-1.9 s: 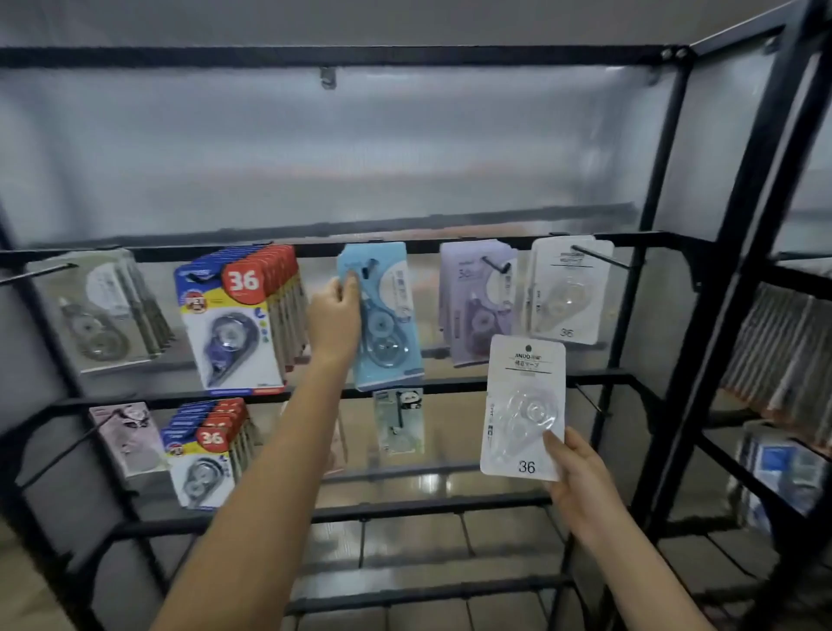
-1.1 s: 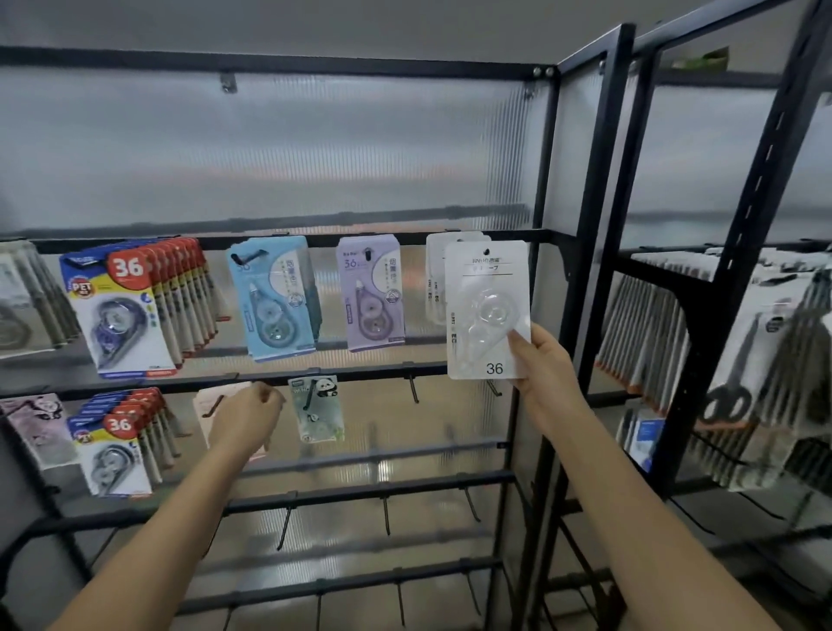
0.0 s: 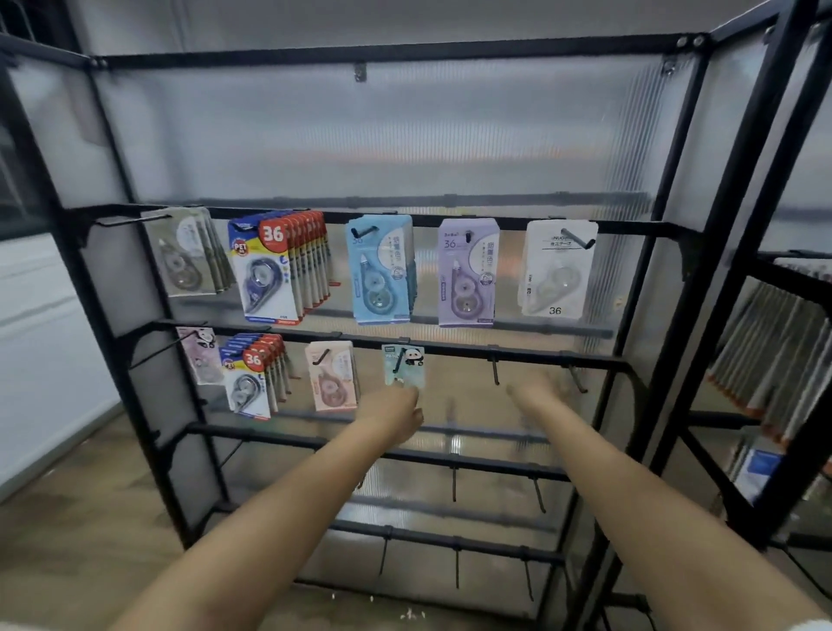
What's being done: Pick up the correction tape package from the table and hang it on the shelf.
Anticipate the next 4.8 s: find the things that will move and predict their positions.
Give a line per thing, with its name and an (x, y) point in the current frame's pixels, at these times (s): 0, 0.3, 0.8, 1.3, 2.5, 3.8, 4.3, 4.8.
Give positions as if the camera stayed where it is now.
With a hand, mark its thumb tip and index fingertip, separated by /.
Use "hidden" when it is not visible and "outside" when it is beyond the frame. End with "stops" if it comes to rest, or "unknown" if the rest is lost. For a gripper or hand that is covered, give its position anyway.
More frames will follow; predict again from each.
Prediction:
gray-beige correction tape package: hidden hidden hidden hidden outside outside outside (111, 507)
left hand: (420, 402)/(409, 399) (259, 477)/(252, 455) outside unknown
right hand: (508, 384)/(523, 383) (314, 462)/(322, 439) outside unknown

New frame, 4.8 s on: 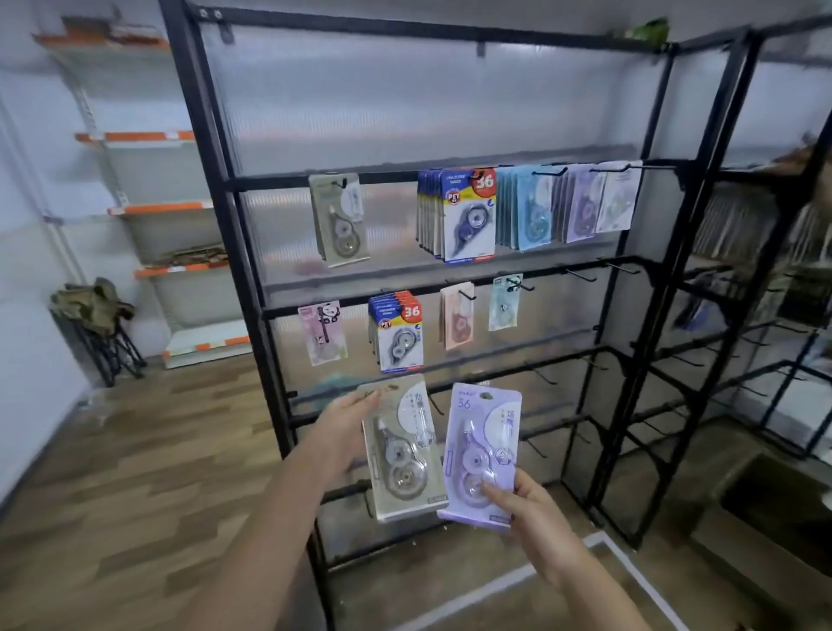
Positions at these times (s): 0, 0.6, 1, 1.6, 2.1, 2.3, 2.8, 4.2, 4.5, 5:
gray-beige correction tape package: (402, 448) (379, 280) (351, 235) (341, 227) stops
purple correction tape package: (480, 454) (465, 353) (447, 347) (449, 342) (491, 335) (532, 326) (632, 238) (587, 203) stops
left hand: (388, 397)/(394, 399) (369, 228)/(368, 236) (339, 180)/(340, 190) (328, 182)/(327, 190) (373, 273)/(369, 283) (446, 305)/(443, 310) (556, 312)/(547, 316) (535, 310)/(526, 309) (522, 347)/(507, 340) (398, 605)/(343, 610)
right hand: (473, 495)/(470, 473) (477, 381)/(455, 376) (463, 374)/(435, 372) (458, 363)/(441, 365) (492, 356)/(485, 352) (530, 348)/(528, 342) (634, 257)/(629, 249) (586, 268)/(585, 271) (569, 327)/(554, 317) (428, 525)/(397, 519)

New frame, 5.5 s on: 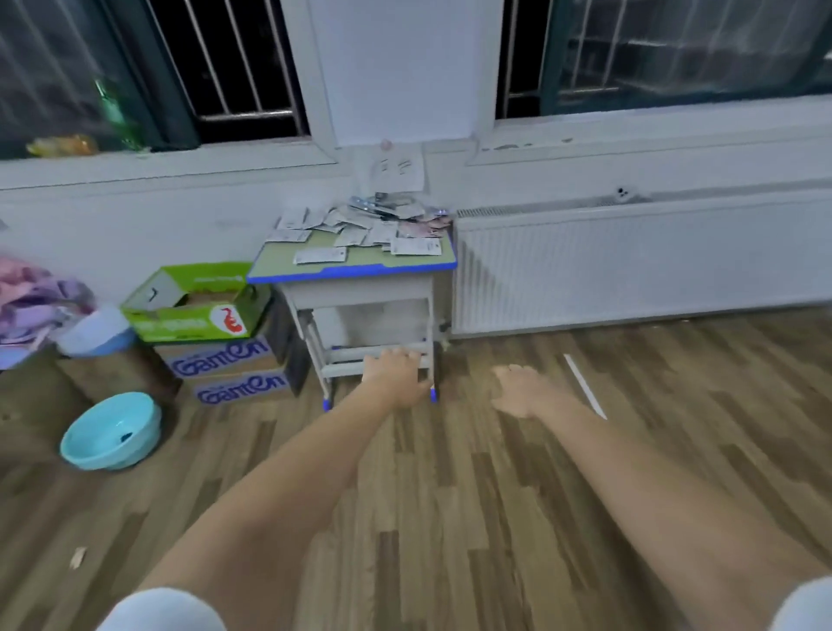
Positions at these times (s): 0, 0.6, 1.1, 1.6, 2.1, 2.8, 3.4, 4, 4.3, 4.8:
purple correction tape package: (382, 233) (382, 233) (382, 233) (384, 230) (368, 224) (423, 214) (567, 309) outside hidden hidden
light blue correction tape package: (416, 246) (416, 246) (416, 246) (417, 247) (420, 231) (431, 217) (555, 341) outside hidden hidden
left hand: (432, 381)/(412, 358) (356, 253)/(346, 249) (379, 226)/(370, 223) (394, 227)/(375, 226) (371, 227)/(372, 230) (423, 207)/(430, 208) (576, 291)/(587, 299) outside unknown
right hand: (488, 396)/(492, 365) (413, 273)/(418, 265) (416, 246)/(420, 255) (408, 240)/(428, 239) (424, 225)/(419, 229) (417, 211)/(437, 232) (534, 342)/(566, 355) outside unknown

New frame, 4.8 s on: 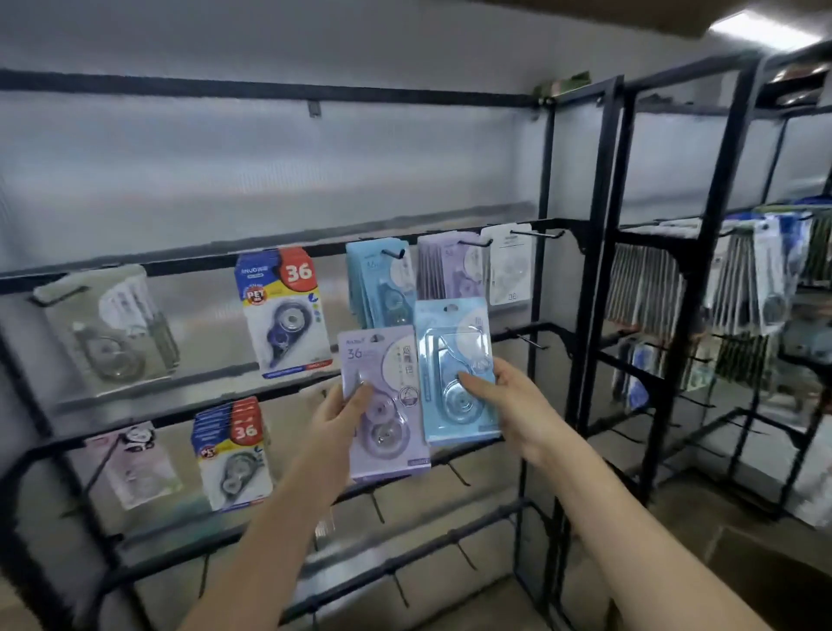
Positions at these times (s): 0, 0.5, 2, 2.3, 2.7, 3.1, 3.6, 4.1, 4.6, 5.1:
purple correction tape package: (383, 402) (355, 368) (502, 280) (501, 287) (500, 283) (473, 280) stops
light blue correction tape package: (456, 371) (411, 301) (393, 292) stops
left hand: (373, 384)/(384, 373) (342, 353)/(347, 343) (499, 266)/(500, 266) (498, 275)/(499, 276) (494, 269)/(496, 269) (472, 267)/(468, 276) (470, 309)/(447, 318) (312, 579)/(280, 568) unknown
right hand: (455, 378)/(452, 365) (413, 309)/(412, 297) (530, 297)/(518, 281) (527, 300)/(514, 281) (531, 303)/(514, 292) (537, 310)/(520, 302) (513, 358)/(494, 351) (346, 513)/(326, 506) unknown

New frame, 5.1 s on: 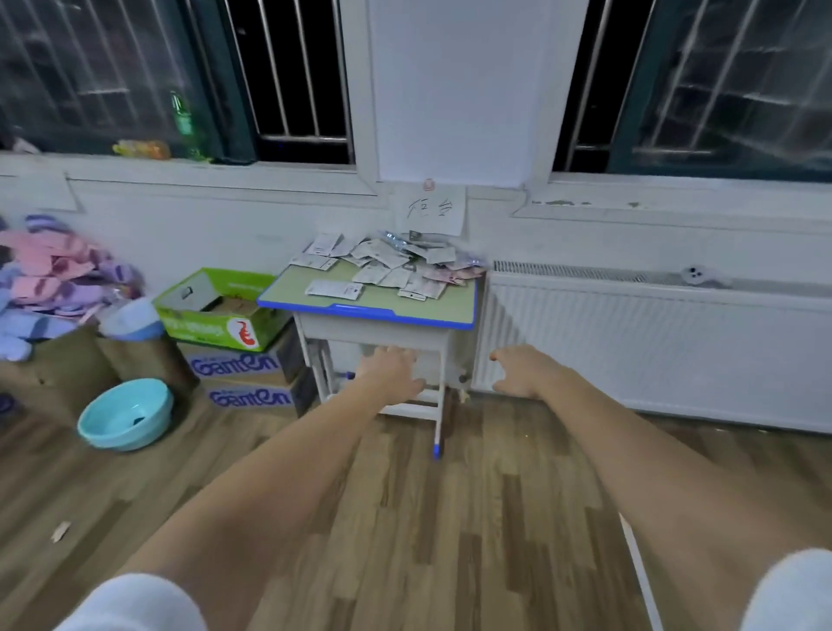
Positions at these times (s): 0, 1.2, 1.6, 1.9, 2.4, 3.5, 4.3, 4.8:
pink panda correction tape package: (439, 273) (432, 252) (430, 245) (411, 229) (396, 227) hidden hidden hidden
blue, red and white 36 correction tape package: (372, 273) (375, 252) (368, 250) (373, 220) (392, 236) outside hidden outside
left hand: (424, 378)/(410, 355) (385, 274)/(367, 267) (368, 262)/(374, 259) (368, 237)/(375, 243) (396, 252)/(404, 257) outside unknown
right hand: (495, 381)/(493, 354) (436, 282)/(440, 281) (442, 280)/(442, 279) (428, 257)/(421, 261) (411, 261)/(415, 268) unknown

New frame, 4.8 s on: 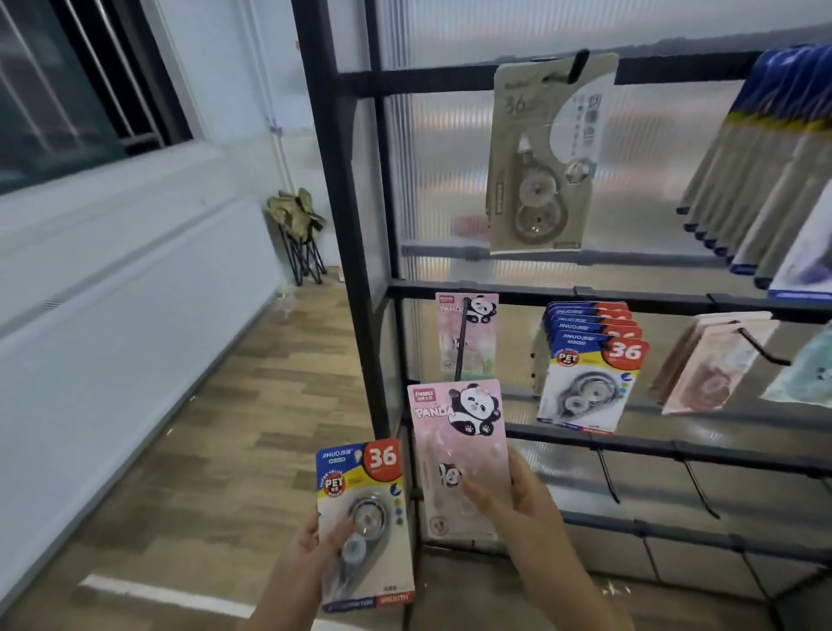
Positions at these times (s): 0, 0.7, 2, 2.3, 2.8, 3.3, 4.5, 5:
pink panda correction tape package: (460, 459) (459, 354) (475, 340) (475, 340) (475, 340) (475, 340) hidden hidden
blue, red and white 36 correction tape package: (364, 524) (343, 521) (601, 422) (598, 413) (592, 387) (586, 390) hidden hidden
left hand: (370, 523)/(359, 508) (343, 513)/(340, 492) (603, 431)/(596, 407) (591, 409)/(598, 393) (585, 387)/(578, 387) (576, 452)/(539, 435) unknown
right hand: (459, 484)/(464, 447) (454, 364)/(454, 362) (757, 568)/(737, 513) (735, 560)/(715, 510) (718, 555)/(699, 505) (701, 561)/(682, 506) unknown

